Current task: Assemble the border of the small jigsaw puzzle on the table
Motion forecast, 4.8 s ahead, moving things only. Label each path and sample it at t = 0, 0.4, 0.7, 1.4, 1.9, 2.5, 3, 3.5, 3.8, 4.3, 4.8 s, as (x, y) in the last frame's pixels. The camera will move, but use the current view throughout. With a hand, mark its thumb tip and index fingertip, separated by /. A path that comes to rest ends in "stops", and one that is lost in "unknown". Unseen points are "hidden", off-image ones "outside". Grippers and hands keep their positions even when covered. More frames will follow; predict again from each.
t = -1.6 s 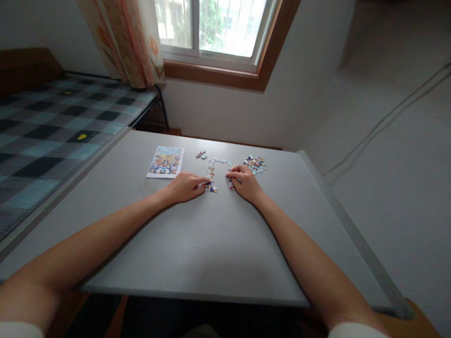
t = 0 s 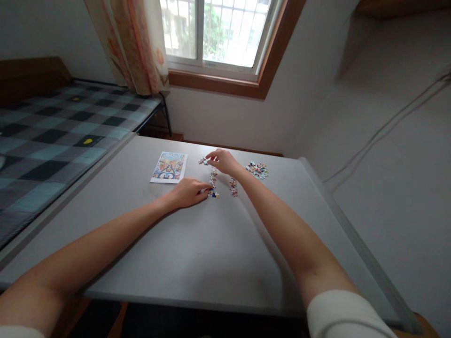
dark jigsaw piece: hidden hidden (202, 159) (223, 183) (220, 188) (222, 195) stops
right hand: (208, 162)/(206, 160) (200, 161)/(201, 159) (201, 162)/(200, 158) (225, 182)/(223, 184) (223, 188)/(219, 188) (224, 194)/(222, 195) (224, 194)/(223, 197) (224, 194)/(223, 196) (230, 197)/(222, 199) (227, 200)/(218, 201) (233, 190)/(224, 193)

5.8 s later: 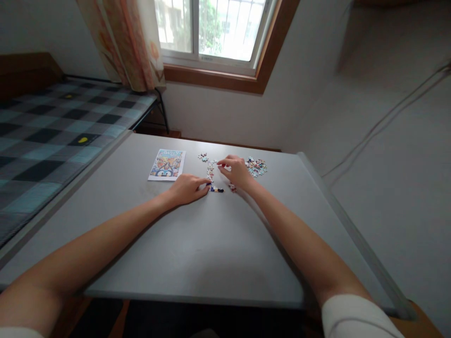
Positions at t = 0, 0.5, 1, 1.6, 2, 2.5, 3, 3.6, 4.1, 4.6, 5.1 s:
yellow and dark jigsaw piece: hidden hidden (200, 157) (212, 163) (230, 178) (232, 181) (229, 186) (232, 185) (226, 191) stops
left hand: (209, 187)/(210, 184) (209, 188)/(211, 184) (209, 188)/(211, 184) (208, 187)/(211, 184) (208, 187)/(211, 184) (209, 188)/(210, 184) (208, 188)/(211, 185) (208, 188)/(210, 184) (209, 191)/(215, 188) (210, 195)/(218, 194) (210, 195)/(218, 194)
right hand: (219, 167)/(216, 167) (200, 157)/(198, 155) (199, 160)/(198, 158) (211, 165)/(211, 164) (230, 179)/(230, 176) (233, 180)/(232, 179) (229, 186)/(227, 183) (231, 185)/(229, 183) (227, 190)/(224, 192) stops

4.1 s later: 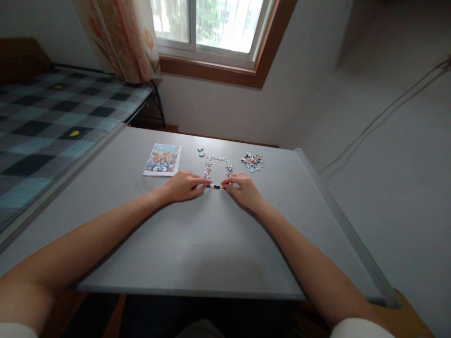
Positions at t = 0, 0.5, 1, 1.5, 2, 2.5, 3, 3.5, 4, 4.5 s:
left hand: (205, 186)/(212, 183) (206, 190)/(214, 189) (206, 190)/(215, 189) (206, 190)/(214, 190) (206, 190)/(214, 190) (206, 190)/(214, 188) (204, 187)/(213, 182) (205, 182)/(210, 173) stops
right hand: (224, 185)/(220, 187) (223, 185)/(220, 186) (223, 184)/(219, 186) (226, 188)/(219, 192) (231, 180)/(225, 181) (231, 187)/(230, 188) (231, 187)/(228, 185) (230, 188)/(226, 183) stops

